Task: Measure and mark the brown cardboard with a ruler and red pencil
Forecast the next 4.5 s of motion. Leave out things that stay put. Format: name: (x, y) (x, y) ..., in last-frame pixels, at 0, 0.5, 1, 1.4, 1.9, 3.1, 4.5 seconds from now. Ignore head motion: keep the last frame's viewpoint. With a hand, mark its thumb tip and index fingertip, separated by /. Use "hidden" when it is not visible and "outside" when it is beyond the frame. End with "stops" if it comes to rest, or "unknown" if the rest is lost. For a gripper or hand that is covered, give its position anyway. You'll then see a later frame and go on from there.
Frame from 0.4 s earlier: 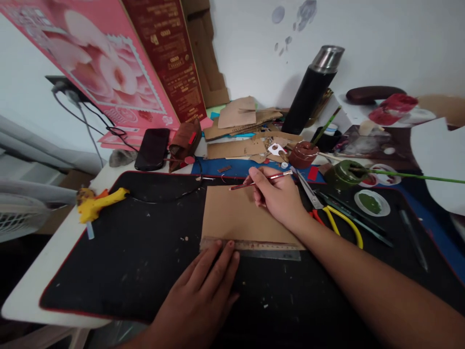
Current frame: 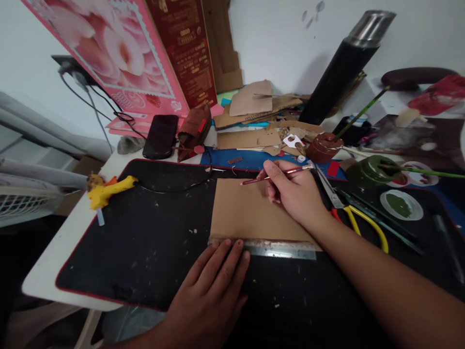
clear plastic ruler: (262, 248) (261, 251) (262, 253) (262, 254) (261, 252) (261, 223) (260, 222)
left hand: (248, 290)/(250, 256) (244, 291)/(248, 259) (244, 291)/(249, 260) (244, 290)/(248, 259) (245, 289)/(248, 259) (256, 278)/(246, 226) (252, 266)/(246, 226)

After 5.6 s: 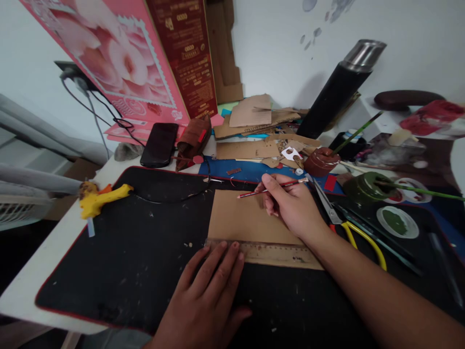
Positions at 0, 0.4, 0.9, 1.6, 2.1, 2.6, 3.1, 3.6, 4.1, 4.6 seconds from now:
clear plastic ruler: (261, 253) (259, 265) stops
left hand: (247, 298)/(244, 256) (252, 320)/(245, 272) (250, 312)/(245, 271) stops

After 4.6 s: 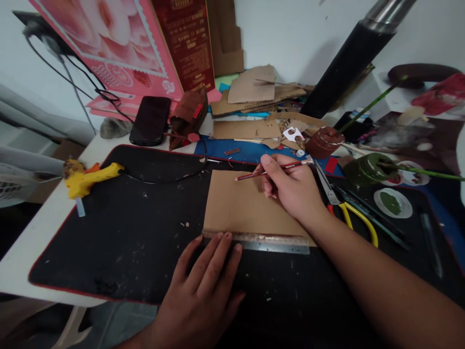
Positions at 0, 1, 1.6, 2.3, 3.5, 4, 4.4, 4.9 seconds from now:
red pencil: (272, 171) (258, 197) stops
right hand: (260, 152)/(256, 175) (240, 174)/(250, 206) (236, 178)/(247, 208) (237, 180)/(245, 209) (236, 179)/(245, 208) (235, 180)/(244, 208) (236, 180)/(244, 209) (239, 175)/(247, 206)

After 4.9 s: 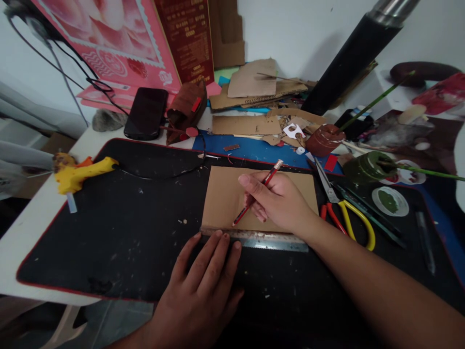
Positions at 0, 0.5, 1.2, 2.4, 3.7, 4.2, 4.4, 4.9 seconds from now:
clear plastic ruler: (254, 239) (254, 239) (255, 243) (240, 268) (231, 231) (230, 225) (228, 226) (225, 224)
red pencil: (257, 193) (263, 186) (278, 171) (274, 170) stops
left hand: (242, 284)/(240, 247) (242, 283)/(241, 246) (244, 285)/(241, 249) (199, 234)/(231, 233) (229, 232)/(232, 200) (224, 217)/(235, 198) (225, 220)/(238, 203) (226, 223)/(231, 196)
right hand: (240, 171)/(247, 203) (250, 159)/(253, 193) (279, 139)/(269, 173) (270, 141)/(262, 174) stops

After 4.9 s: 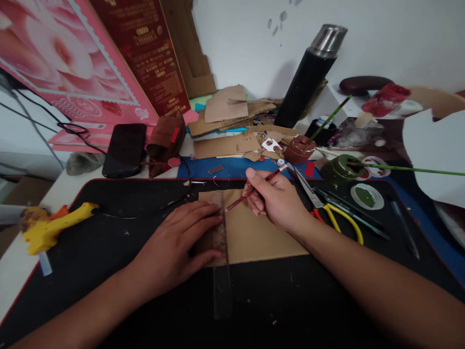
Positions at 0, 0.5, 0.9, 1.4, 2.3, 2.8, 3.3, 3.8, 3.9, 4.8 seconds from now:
right hand: (245, 166)/(245, 194) (246, 166)/(246, 194) (247, 166)/(246, 194) (246, 167)/(246, 195) (248, 166)/(247, 194) (249, 165)/(247, 188) (246, 167)/(244, 188) (245, 167)/(244, 188) (245, 167)/(244, 188) (242, 178)/(242, 202)

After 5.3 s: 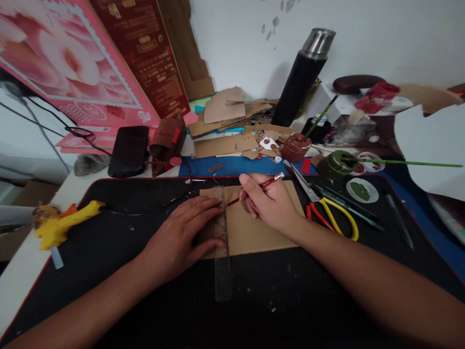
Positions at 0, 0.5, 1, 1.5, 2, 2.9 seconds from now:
red pencil: (254, 191) (253, 194) (246, 208) (243, 219) (243, 217) (244, 213)
right hand: (239, 174)/(241, 199) (236, 177)/(242, 205) (226, 194)/(237, 219) (216, 213)/(236, 231) (216, 211)/(235, 229) (220, 202)/(235, 225)

